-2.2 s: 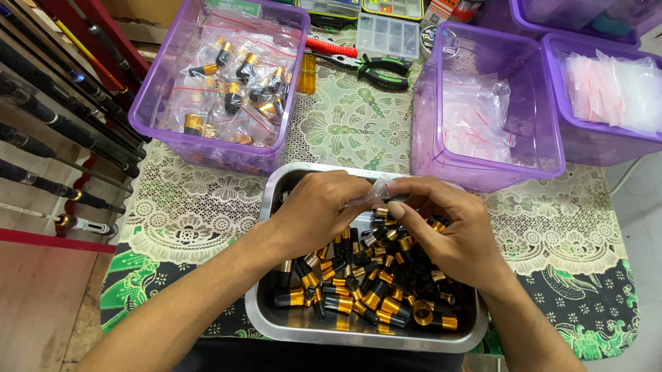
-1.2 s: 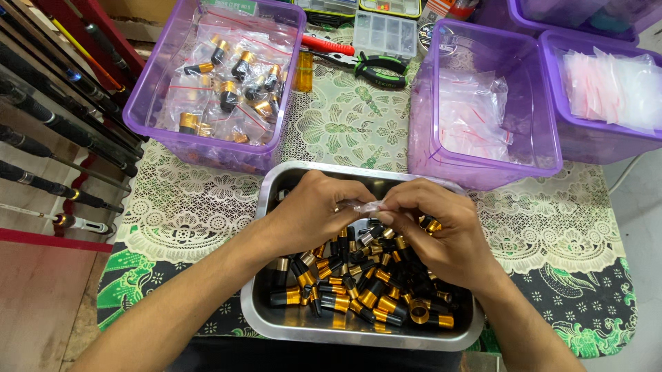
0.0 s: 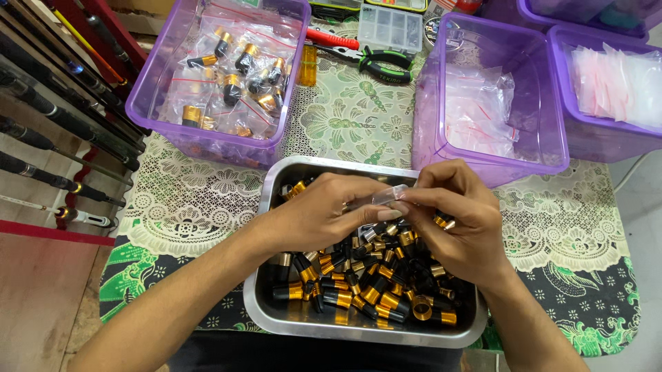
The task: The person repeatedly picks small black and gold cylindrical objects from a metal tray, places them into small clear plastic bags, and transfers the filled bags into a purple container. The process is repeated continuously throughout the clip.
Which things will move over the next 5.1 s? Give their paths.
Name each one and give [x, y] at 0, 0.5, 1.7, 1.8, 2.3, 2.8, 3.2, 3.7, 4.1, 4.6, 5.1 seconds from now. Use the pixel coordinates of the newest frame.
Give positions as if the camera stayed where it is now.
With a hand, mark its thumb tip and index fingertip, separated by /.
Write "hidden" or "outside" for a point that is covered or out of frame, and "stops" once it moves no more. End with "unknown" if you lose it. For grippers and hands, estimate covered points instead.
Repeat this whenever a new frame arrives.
small clear zip bag: [383, 198] [392, 204] hidden hidden [370, 228] [374, 198] [369, 195] [365, 201] [371, 202] [367, 189] [354, 171]
left hand: [391, 212]/[391, 213] [386, 205]/[411, 194] [380, 225]/[390, 249] [383, 228]/[391, 248] [385, 254]/[399, 239] [384, 217]/[398, 199] [386, 217]/[392, 185] [382, 212]/[390, 187] [388, 212]/[394, 184] [387, 210]/[388, 173] [379, 188]/[375, 157]
right hand: [400, 205]/[400, 193] [379, 226]/[389, 217] [382, 242]/[368, 228] [381, 245]/[365, 228] [386, 243]/[373, 234] [417, 211]/[409, 189] [411, 216]/[404, 196] [390, 232]/[376, 207] [388, 241]/[379, 213] [410, 214]/[404, 192] [382, 251]/[382, 232]

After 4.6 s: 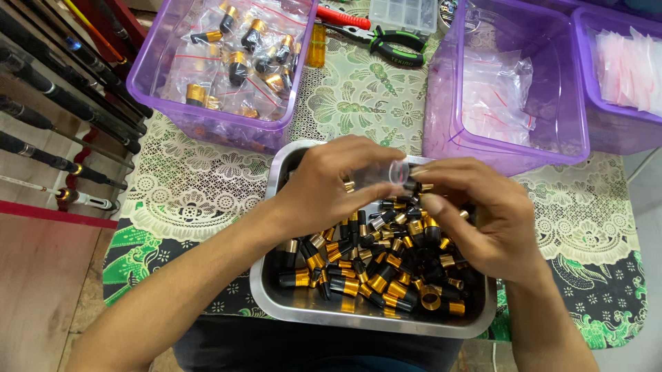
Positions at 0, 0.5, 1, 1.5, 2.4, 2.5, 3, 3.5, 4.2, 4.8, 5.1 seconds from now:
small clear zip bag: [381, 175] [367, 156] [368, 158] [365, 160] [365, 158] [363, 155] [362, 154] [365, 158] [378, 179] [384, 179] [395, 178]
black and gold cylindrical cap: hidden hidden hidden hidden hidden hidden hidden hidden [408, 176] [381, 190] [396, 188]
left hand: [400, 197]/[403, 159] [393, 174]/[389, 141] [395, 178]/[391, 146] [391, 182]/[391, 146] [392, 172]/[391, 146] [391, 171]/[390, 141] [390, 170]/[386, 142] [390, 177]/[390, 144] [398, 207]/[398, 168] [401, 214]/[402, 169] [399, 205]/[408, 169]
right hand: [425, 201]/[419, 179] [393, 239]/[392, 220] [396, 231]/[390, 219] [396, 231]/[388, 219] [373, 231]/[369, 210] [351, 247]/[350, 230] [348, 261]/[337, 244] [340, 273]/[336, 261] [414, 186]/[419, 169] [406, 197]/[399, 185] [423, 183]/[421, 177]

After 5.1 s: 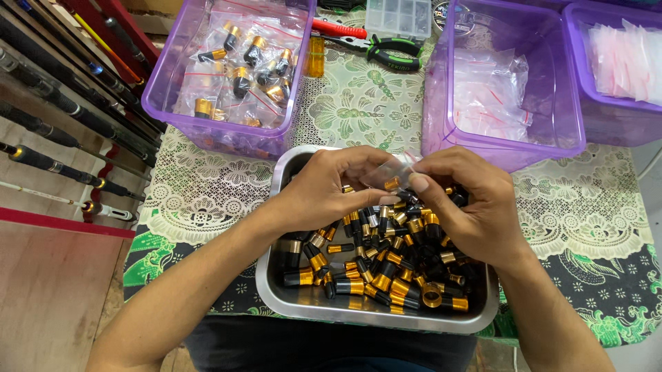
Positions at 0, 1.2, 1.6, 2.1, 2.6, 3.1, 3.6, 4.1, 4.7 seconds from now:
small clear zip bag: [388, 176] [390, 187] [395, 186] [395, 188] [399, 195] [396, 194] [392, 195] [397, 183] [400, 181]
black and gold cylindrical cap: [389, 186] [386, 191] [391, 190] [390, 194] [400, 199] [395, 199] [383, 199] [390, 186] [393, 184]
left hand: [393, 201]/[400, 167] [390, 173]/[394, 173] [391, 172]/[393, 174] [391, 177]/[396, 176] [399, 189]/[404, 187] [394, 183]/[395, 185] [389, 177]/[396, 181] [388, 167]/[396, 166] [390, 167]/[396, 166]
right hand: [414, 180]/[412, 174] [412, 182]/[409, 176] [414, 177]/[418, 178] [412, 180]/[417, 180] [404, 189]/[406, 189] [411, 188]/[414, 189] [409, 180]/[407, 184] [416, 170]/[417, 171] [415, 170]/[419, 171]

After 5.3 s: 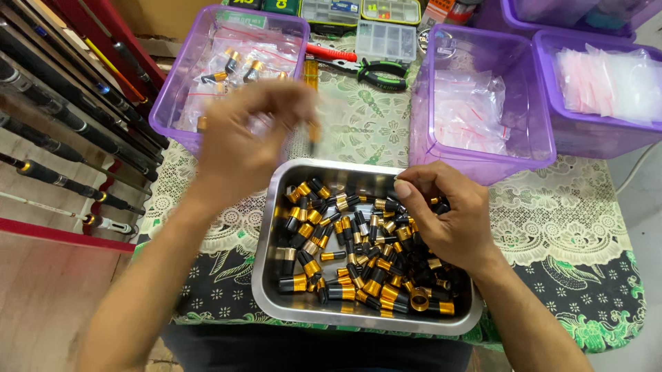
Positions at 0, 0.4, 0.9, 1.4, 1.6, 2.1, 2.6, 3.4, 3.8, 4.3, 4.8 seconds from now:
small clear zip bag: [321, 122] [230, 109] [230, 114] [230, 120] stops
black and gold cylindrical cap: [313, 136] [221, 120] [223, 123] [225, 127] stops
small clear zip bag: hidden hidden hidden hidden hidden [413, 153] [390, 162] [377, 191] [362, 175] [363, 175] [356, 173]
left hand: [311, 104]/[321, 101] [224, 95]/[220, 67] [239, 119]/[243, 115] [323, 138]/[326, 127] [372, 177]/[372, 168] [371, 128]/[408, 143] [370, 166]/[392, 155] [374, 191]/[387, 185] [379, 188]/[376, 136] [376, 182]/[375, 145] [370, 180]/[372, 142]
right hand: [401, 179]/[401, 176] [396, 186]/[399, 184] [472, 149]/[476, 147] [494, 93]/[462, 89] [462, 98]/[455, 95] [436, 168]/[431, 160] [402, 168]/[405, 155] [386, 194]/[384, 193] [379, 191]/[370, 164] [367, 193]/[368, 161] [364, 194]/[363, 157]

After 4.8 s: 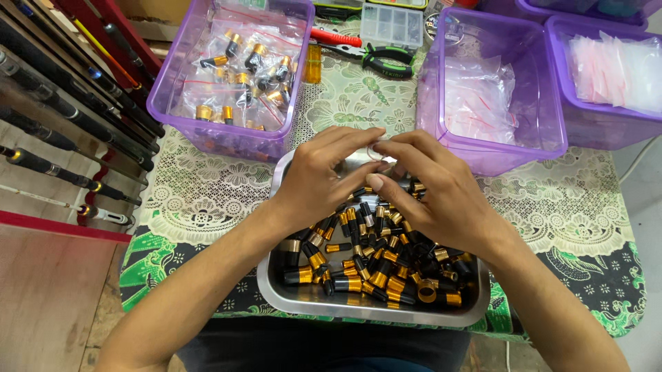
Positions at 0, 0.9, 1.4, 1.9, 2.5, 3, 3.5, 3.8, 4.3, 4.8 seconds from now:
small clear zip bag: [365, 160] [355, 164] [357, 153] [361, 155] [369, 164] [365, 164] [370, 168] [389, 186] [383, 188] [386, 181]
black and pale gold cylindrical cap: hidden hidden hidden hidden [398, 154] [394, 169] [390, 184] [388, 192] [378, 190] [381, 189]
left hand: [379, 168]/[382, 128] [376, 170]/[379, 136] [382, 165]/[380, 124] [381, 166]/[386, 132] [389, 183]/[388, 141] [390, 180]/[389, 145] [394, 194]/[396, 149] [387, 176]/[397, 165] [392, 172]/[393, 171] [388, 168]/[392, 169]
right hand: [374, 183]/[373, 143] [370, 190]/[369, 153] [374, 217]/[397, 212] [381, 225]/[387, 214] [403, 169]/[413, 147] [390, 178]/[384, 163] [396, 179]/[390, 177] [408, 177]/[400, 182] [399, 182]/[398, 173] [402, 182]/[412, 158]

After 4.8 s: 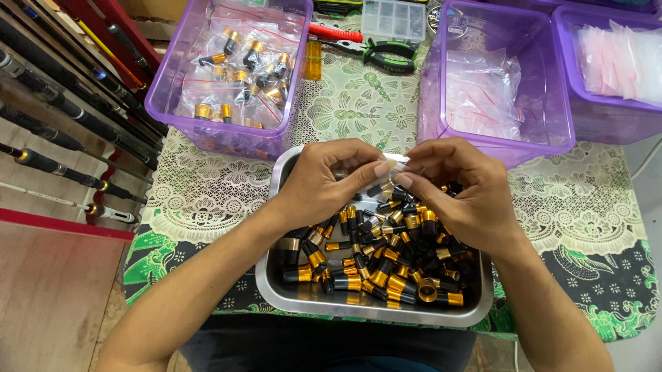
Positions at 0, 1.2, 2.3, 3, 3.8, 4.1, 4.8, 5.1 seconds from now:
small clear zip bag: [384, 181] [388, 188] [387, 183] [225, 52] [232, 34] stops
black and pale gold cylindrical cap: [380, 189] [390, 195] [382, 190] [226, 61] hidden hidden [231, 36] [231, 36]
left hand: [386, 168]/[390, 169] [392, 175]/[401, 172] [390, 175]/[391, 166] [225, 41]/[219, 15] [281, 77]/[243, 62] [275, 88]/[240, 33] [383, 170]/[378, 151] [379, 168]/[372, 154]
right hand: [401, 182]/[410, 158] [401, 175]/[403, 177] [407, 171]/[415, 178] [426, 162]/[428, 158] [441, 150]/[440, 146] [507, 118]/[506, 120] [496, 54]/[487, 52] [462, 61]/[454, 48]

